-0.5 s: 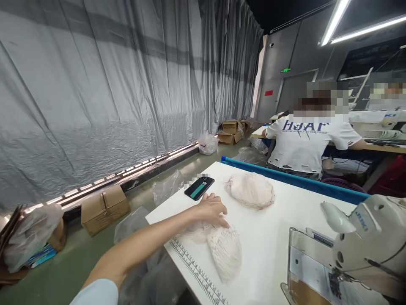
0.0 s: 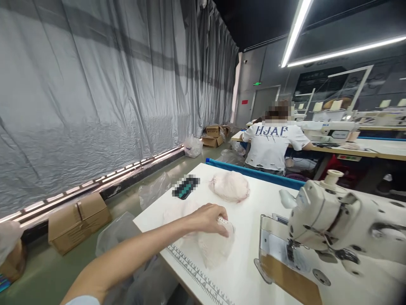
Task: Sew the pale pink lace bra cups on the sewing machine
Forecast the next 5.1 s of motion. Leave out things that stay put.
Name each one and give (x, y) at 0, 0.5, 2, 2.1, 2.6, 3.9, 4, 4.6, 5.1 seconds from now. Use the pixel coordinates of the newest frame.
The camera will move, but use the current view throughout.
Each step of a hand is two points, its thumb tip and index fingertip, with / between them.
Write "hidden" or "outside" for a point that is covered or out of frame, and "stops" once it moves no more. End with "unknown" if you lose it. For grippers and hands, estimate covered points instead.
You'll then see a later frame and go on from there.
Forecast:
pale pink lace bra cup: (216, 242) outside outside outside outside outside outside outside outside
left hand: (230, 240)/(227, 224) outside outside outside unknown

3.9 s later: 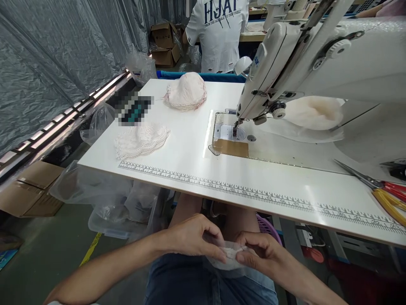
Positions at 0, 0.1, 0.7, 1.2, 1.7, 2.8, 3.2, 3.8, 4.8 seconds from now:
pale pink lace bra cup: (228, 257) (230, 256) (230, 258) (231, 259) (230, 258) (229, 263) (230, 264) (233, 266) (235, 233)
left hand: (231, 263)/(229, 254) (233, 268)/(230, 252) (234, 265)/(229, 257) (233, 267)/(227, 258) (231, 265)/(227, 256) (222, 266)/(223, 260) (226, 272)/(226, 262) (226, 274)/(227, 263) (258, 224)/(233, 221)
right hand: (234, 256)/(238, 264) (234, 255)/(238, 265) (231, 256)/(238, 266) (234, 257)/(236, 269) (233, 256)/(236, 266) (243, 260)/(251, 270) (245, 266)/(253, 274) (247, 269)/(256, 279) unknown

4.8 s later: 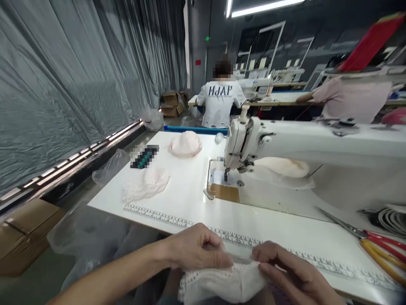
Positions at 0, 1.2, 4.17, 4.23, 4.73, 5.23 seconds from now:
pale pink lace bra cup: (222, 281) (307, 217) stops
left hand: (239, 270)/(223, 271) (204, 225)/(199, 234) (215, 230)/(216, 227) (215, 230)/(216, 228) (215, 230)/(219, 228) (219, 228)/(215, 234)

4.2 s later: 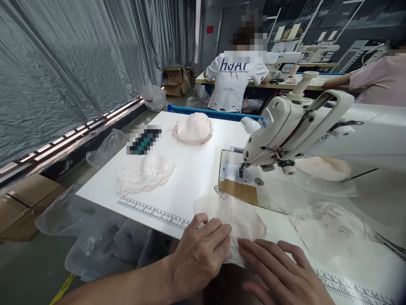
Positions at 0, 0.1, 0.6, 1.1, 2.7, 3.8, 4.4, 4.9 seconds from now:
pale pink lace bra cup: (232, 224) (233, 223) (235, 221) (228, 223) (238, 168) (241, 170) (239, 165) (226, 168)
left hand: (231, 243)/(232, 239) (231, 243)/(231, 240) (230, 243)/(235, 240) (237, 243)/(230, 247) (245, 193)/(241, 179) (239, 183)/(235, 188) (236, 182)/(237, 180) (213, 178)/(213, 183)
right hand: (245, 274)/(238, 252) (247, 273)/(238, 251) (250, 272)/(241, 255) (246, 232)/(240, 227) (268, 171)/(255, 170) (265, 191)/(256, 186) (266, 189)/(256, 180) (255, 205)/(249, 197)

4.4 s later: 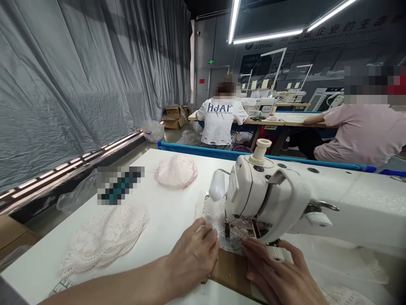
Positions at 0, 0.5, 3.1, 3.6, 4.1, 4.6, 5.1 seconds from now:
pale pink lace bra cup: (349, 297) (349, 297) (349, 297) outside outside outside outside
pale pink lace bra cup: (221, 223) (206, 224) (94, 249) stops
left hand: (217, 249)/(219, 245) (189, 241)/(187, 251) unknown
right hand: (254, 265)/(241, 249) outside/(227, 291) outside outside unknown

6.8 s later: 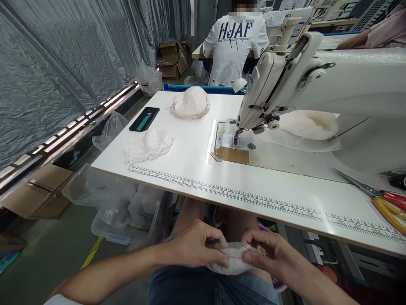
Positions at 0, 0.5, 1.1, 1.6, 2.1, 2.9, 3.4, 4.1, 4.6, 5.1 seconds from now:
pale pink lace bra cup: (233, 258) (232, 255) (231, 261) (228, 261) (229, 265) (227, 266) (223, 268) (223, 265) (223, 271) (226, 271)
left hand: (236, 267)/(228, 259) (236, 270)/(236, 253) (232, 264)/(231, 260) (229, 264)/(227, 260) (234, 268)/(230, 262) (230, 267)/(226, 263) (220, 274)/(220, 266) (216, 275)/(219, 263) (223, 272)/(219, 269) (226, 279)/(224, 271)
right hand: (241, 250)/(247, 258) (236, 250)/(241, 261) (232, 251)/(238, 264) (230, 257)/(235, 263) (228, 259)/(236, 270) (226, 260)/(233, 269) (224, 261)/(231, 271) (224, 262)/(231, 270) (223, 264)/(230, 272) (224, 265)/(230, 276)

